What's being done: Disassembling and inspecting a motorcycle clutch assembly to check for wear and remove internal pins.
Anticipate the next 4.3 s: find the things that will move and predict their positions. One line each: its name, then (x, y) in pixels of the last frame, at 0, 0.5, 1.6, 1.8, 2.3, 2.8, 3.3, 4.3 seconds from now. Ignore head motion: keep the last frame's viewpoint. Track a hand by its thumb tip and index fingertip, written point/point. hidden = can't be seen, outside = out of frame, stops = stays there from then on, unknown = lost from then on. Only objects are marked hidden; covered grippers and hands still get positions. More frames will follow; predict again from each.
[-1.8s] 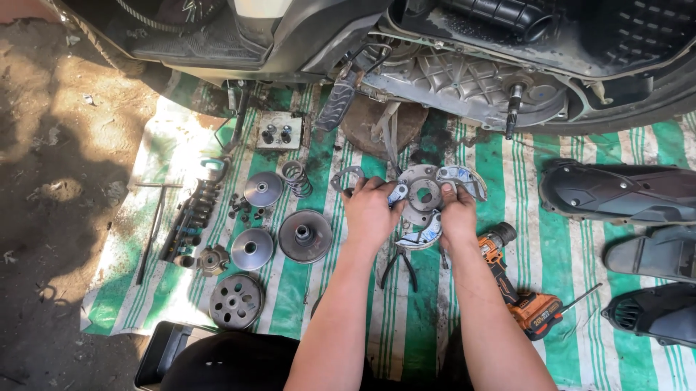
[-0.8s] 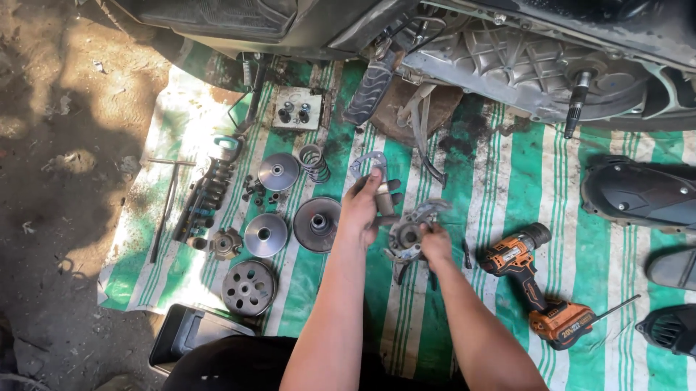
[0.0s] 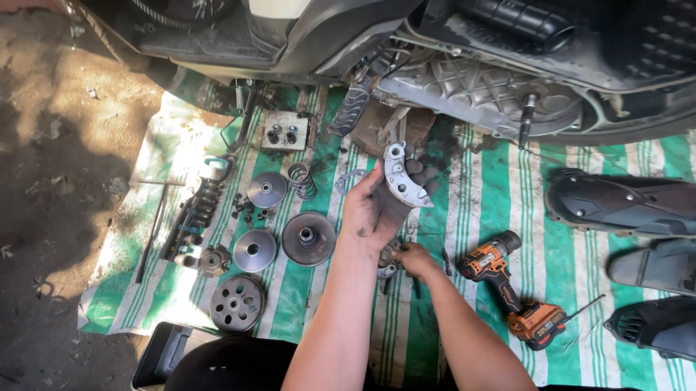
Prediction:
curved metal clutch shoe: (401, 179) (411, 157) (441, 163) (442, 161) (450, 168) (448, 175) (444, 180) (451, 186)
left hand: (375, 156)/(405, 156) (380, 150)/(405, 127) (453, 211)/(427, 99) (456, 211)/(425, 100) (476, 210)/(406, 113) (473, 211)/(391, 121) (475, 216)/(388, 139) (480, 219)/(390, 135)
right hand: (392, 250)/(402, 247) (448, 199)/(455, 177) (471, 209)/(483, 198) (474, 207)/(486, 194) (473, 201)/(497, 180) (481, 209)/(502, 180) (484, 211)/(500, 181) (491, 217)/(503, 193)

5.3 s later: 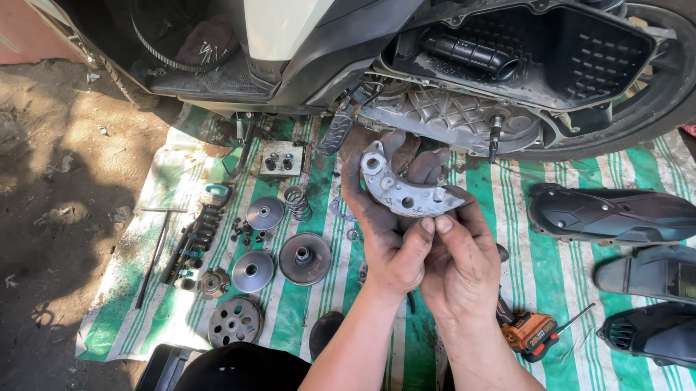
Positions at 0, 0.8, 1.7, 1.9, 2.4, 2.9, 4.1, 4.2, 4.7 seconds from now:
round clutch base plate: (377, 274) (377, 274) (372, 280) (370, 277) (365, 263) (391, 236) (415, 288) (409, 297) (400, 309)
curved metal clutch shoe: (406, 192) (369, 202) (341, 262) (337, 256) (349, 294) stops
curved metal clutch shoe: (375, 289) (375, 289) (369, 299) (371, 294) (370, 281) (358, 251) (363, 317) stops
curved metal clutch shoe: hidden hidden (375, 255) (372, 251) (379, 238) (435, 248) (452, 279) (442, 280) (383, 271)
left hand: (425, 223)/(346, 157) (375, 210)/(343, 191) (337, 278)/(339, 264) (342, 284)/(339, 264) (346, 266)/(349, 268) (336, 244)/(340, 249) (371, 323)/(361, 326) (370, 326)/(361, 328) (396, 277)/(380, 283)
right hand: (438, 218)/(446, 198) (388, 213)/(396, 207) (385, 287)/(399, 288) (384, 284)/(394, 284) (380, 277)/(385, 271) (411, 235)/(404, 236) (419, 280)/(425, 283) (409, 293)/(421, 291) (399, 307)/(399, 304)

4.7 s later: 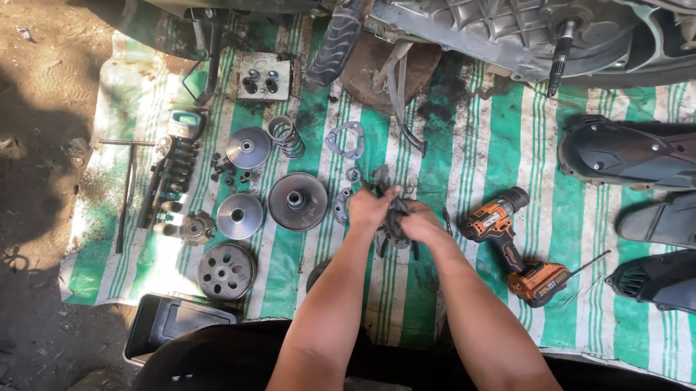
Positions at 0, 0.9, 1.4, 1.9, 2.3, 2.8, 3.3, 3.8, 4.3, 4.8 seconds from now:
round clutch base plate: (396, 220) (405, 226) (402, 195) (395, 192) (396, 205) (386, 190) stops
curved metal clutch shoe: (381, 181) (349, 191) (358, 209) (347, 214) stops
bunch of black roller weights: (225, 172) (225, 172) (225, 172) (225, 172) (225, 172) (225, 172) (225, 172) (225, 172) (343, 234) (304, 206)
left hand: (394, 188)/(375, 193) (359, 198)/(349, 206) (360, 219)/(348, 216) (332, 191)/(326, 185) (227, 211)/(225, 207) (236, 195)/(224, 182) (246, 182)/(233, 159) (240, 172)/(235, 161) (226, 178)/(220, 173) (235, 185)/(228, 174)
right hand: (394, 217)/(394, 213) (407, 213)/(412, 213) (416, 203)/(421, 204) (404, 209)/(411, 204) (379, 219)/(392, 202) (370, 244)/(368, 227) (365, 251)/(366, 238) (361, 256)/(361, 247) (342, 231)/(338, 228) (301, 182)/(293, 193)

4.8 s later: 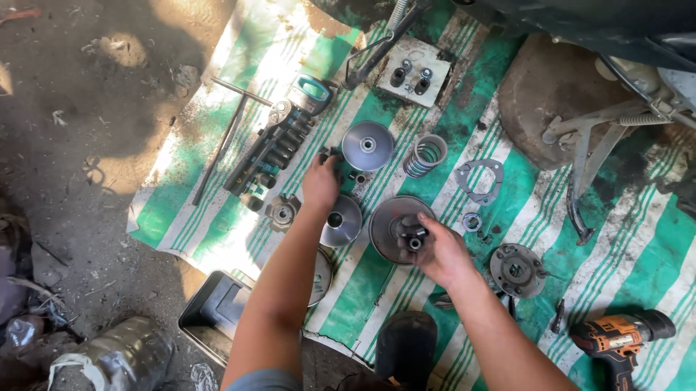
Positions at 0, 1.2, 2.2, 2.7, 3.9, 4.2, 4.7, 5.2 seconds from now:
curved metal clutch shoe: (463, 269) (463, 269) (463, 269) (463, 269) (448, 220) (451, 216) (537, 200) outside
bunch of black roller weights: (413, 236) (437, 254) (459, 275) (529, 288) outside outside outside outside
left hand: (338, 174)/(336, 160) (338, 181)/(336, 164) (350, 176)/(348, 168) (523, 317)/(529, 291) (457, 239)/(430, 228) (449, 229)/(433, 226) (521, 217)/(521, 217) outside
right hand: (424, 212)/(410, 219) (435, 230)/(431, 231) (461, 247)/(451, 248) (604, 265)/(522, 252) outside outside outside outside

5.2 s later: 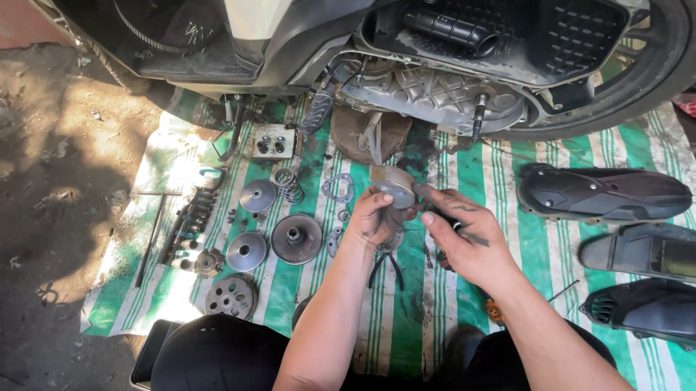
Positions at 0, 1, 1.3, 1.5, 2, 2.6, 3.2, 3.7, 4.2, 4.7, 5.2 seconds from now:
curved metal clutch shoe: (394, 186) (343, 232) (350, 242) hidden hidden hidden hidden hidden hidden hidden hidden
bunch of black roller weights: (437, 212) (442, 202) (436, 208) (433, 208) (434, 234) (439, 234) (454, 213) (456, 212) stops
left hand: (393, 195)/(395, 188) (349, 241)/(341, 242) (389, 160)/(389, 153) (414, 192)/(424, 171) (419, 237)/(428, 211) (416, 214)/(426, 188) (419, 218)/(424, 197) stops
right hand: (428, 211)/(420, 189) (460, 178)/(432, 177) (459, 174)/(420, 174) (467, 173)/(419, 177) (461, 185)/(408, 200) (432, 208)/(424, 199) (433, 218)/(436, 198) (433, 217)/(438, 195) (435, 213)/(443, 193) (435, 212)/(441, 193) (438, 215)/(437, 195)

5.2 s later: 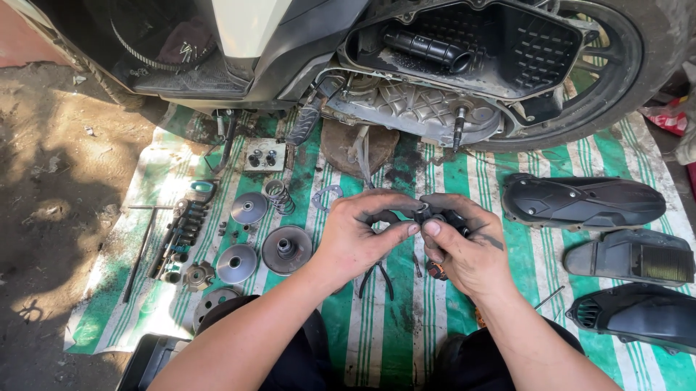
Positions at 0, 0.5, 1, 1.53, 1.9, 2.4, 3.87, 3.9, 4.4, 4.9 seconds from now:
bunch of black roller weights: (452, 224) (443, 237) (445, 232) (441, 220) (442, 223) (446, 218) (437, 237) (436, 238) (425, 238) (430, 238)
black cylindrical roller weight: (422, 213) (422, 211) (416, 209) (380, 198) (378, 204) (375, 213) hidden hidden hidden hidden
left hand: (414, 226)/(415, 204) (414, 223)/(416, 206) (405, 221)/(406, 201) (372, 208)/(393, 186) (396, 201)/(399, 216) (409, 218)/(408, 198) (409, 220)/(413, 196) (406, 216)/(411, 193) (394, 207)/(397, 203) (405, 227)/(410, 208)
right hand: (431, 225)/(430, 206) (437, 216)/(427, 207) (454, 210)/(429, 196) (421, 225)/(416, 197) (416, 221)/(418, 203) (428, 216)/(422, 203) (430, 213)/(418, 207) (432, 211)/(416, 206) (468, 187)/(399, 204) (432, 209)/(406, 208)

